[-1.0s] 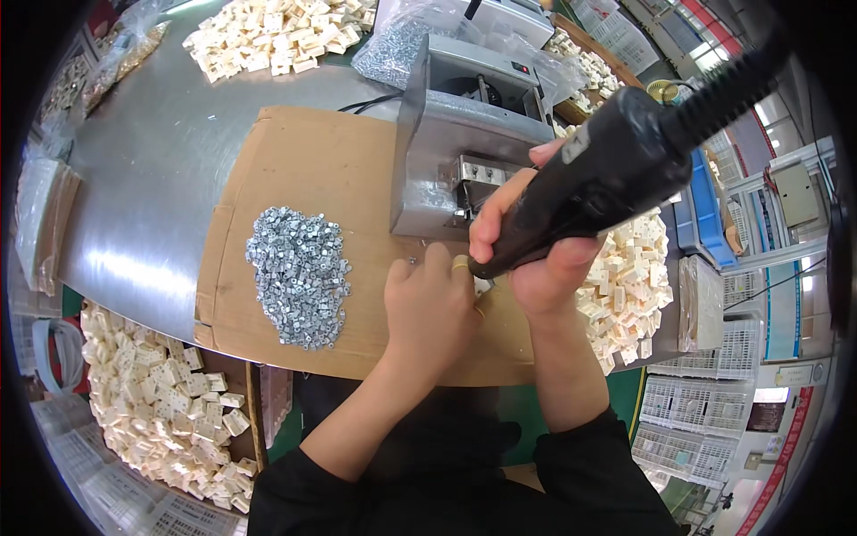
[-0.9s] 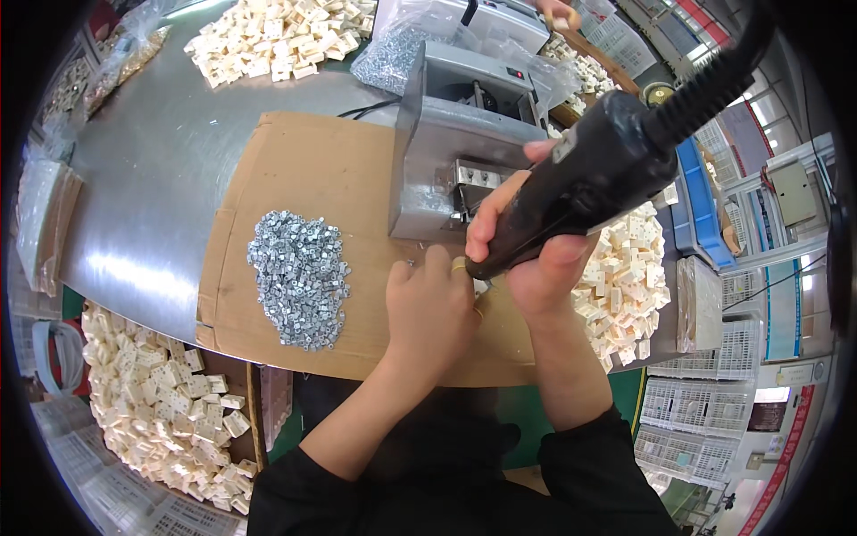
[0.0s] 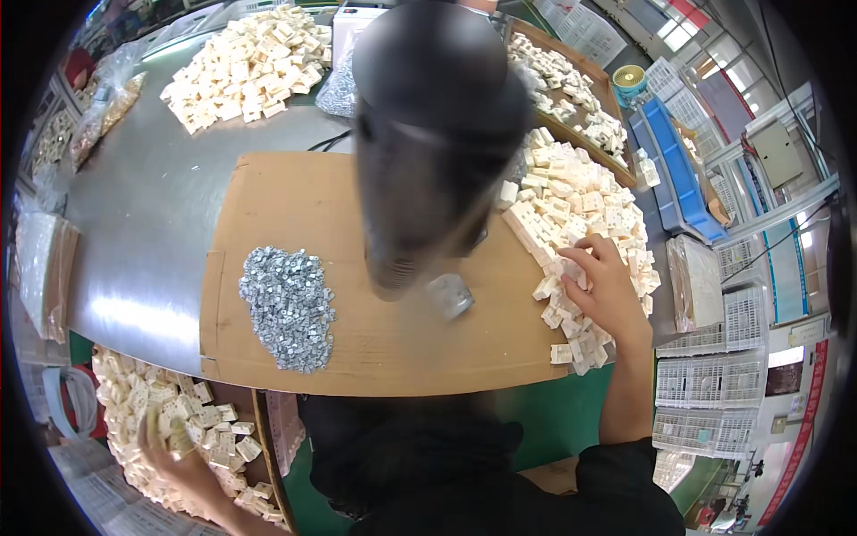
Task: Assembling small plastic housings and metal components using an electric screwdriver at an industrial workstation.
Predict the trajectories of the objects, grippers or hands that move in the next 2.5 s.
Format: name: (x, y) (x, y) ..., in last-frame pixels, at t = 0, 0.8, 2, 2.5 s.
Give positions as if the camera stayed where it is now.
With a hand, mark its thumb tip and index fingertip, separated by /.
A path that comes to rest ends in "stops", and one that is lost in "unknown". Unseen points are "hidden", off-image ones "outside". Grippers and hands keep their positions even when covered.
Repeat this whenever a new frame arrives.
cream plastic housing: (573, 272) (567, 319) (471, 273) (464, 276)
left hand: (178, 417)/(152, 410) (309, 276)/(314, 270) (436, 297)/(436, 282) (436, 291)/(433, 280)
right hand: (567, 281)/(565, 254) (586, 304)/(560, 291) (468, 280)/(474, 254) (464, 288)/(465, 265)

